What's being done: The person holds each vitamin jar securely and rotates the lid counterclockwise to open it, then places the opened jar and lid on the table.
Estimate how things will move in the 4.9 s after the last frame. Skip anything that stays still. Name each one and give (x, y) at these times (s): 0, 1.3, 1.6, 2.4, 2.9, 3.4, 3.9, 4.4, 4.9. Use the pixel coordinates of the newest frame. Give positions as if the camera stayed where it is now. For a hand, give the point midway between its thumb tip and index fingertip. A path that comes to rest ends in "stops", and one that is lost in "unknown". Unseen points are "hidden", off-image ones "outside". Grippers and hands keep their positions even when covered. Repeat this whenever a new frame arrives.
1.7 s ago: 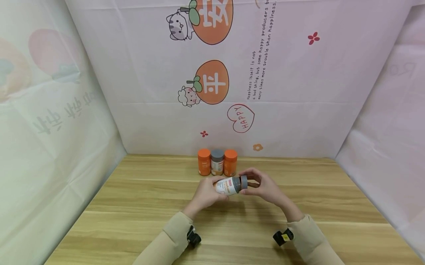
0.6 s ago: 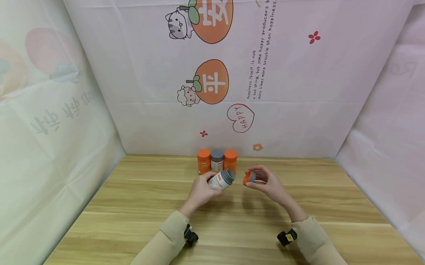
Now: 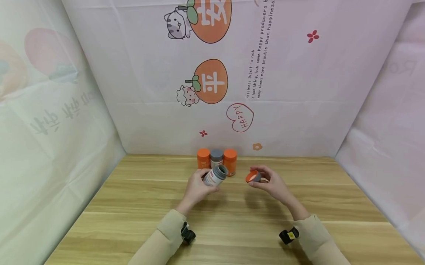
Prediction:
gray vitamin jar with white label: (214, 177) (200, 171) (197, 171) (191, 169) (188, 168) (186, 167) (183, 166) (180, 165) (180, 164)
gray lid with orange and white interior: (254, 177) (262, 177) (264, 177) (271, 175) (275, 174) (278, 174) (281, 173) stops
left hand: (221, 180) (207, 174) (204, 173) (198, 171) (194, 169) (192, 168) (189, 167) (186, 166) (185, 165)
right hand: (255, 175) (264, 176) (267, 176) (273, 173) (276, 172) (279, 172) (282, 171) stops

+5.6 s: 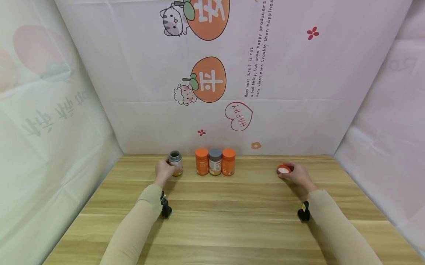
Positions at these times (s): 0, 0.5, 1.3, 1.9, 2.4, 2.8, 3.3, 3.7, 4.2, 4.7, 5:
left hand: (182, 164) (180, 164) (180, 163) (179, 165) (177, 166) (177, 171) (180, 176) (185, 177) (191, 171) (197, 170) (199, 168)
right hand: (285, 169) (286, 169) (286, 169) (287, 169) (291, 171) (294, 174) (293, 178) (290, 182) (281, 183) (274, 182) (270, 182)

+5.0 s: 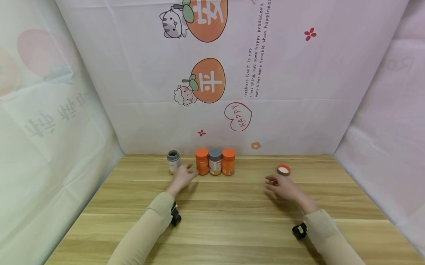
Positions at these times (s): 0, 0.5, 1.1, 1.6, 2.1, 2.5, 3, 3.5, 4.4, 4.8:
orange vitamin jar with orange lid: (203, 162) (203, 162) (203, 162) (202, 162) (202, 161) (202, 163) (201, 165) (202, 168) (210, 176) (213, 179)
left hand: (199, 168) (201, 166) (204, 164) (206, 165) (207, 164) (207, 165) (205, 169) (206, 171) (214, 179) (216, 183)
right hand: (270, 181) (264, 181) (260, 181) stops

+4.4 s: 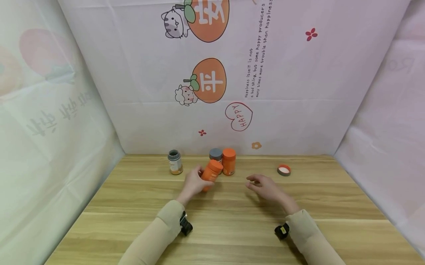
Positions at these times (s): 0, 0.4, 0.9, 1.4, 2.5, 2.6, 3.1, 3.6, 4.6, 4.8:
orange vitamin jar with orange lid: (211, 175) (214, 178) (218, 180) (221, 183) (227, 188) stops
left hand: (214, 179) (217, 183) (220, 185) (223, 187) (229, 192) (229, 193) (229, 194) (229, 195) (232, 190) (232, 191)
right hand: (251, 181) (249, 182) (246, 181) (243, 179) (238, 176) (238, 177) (237, 180) stops

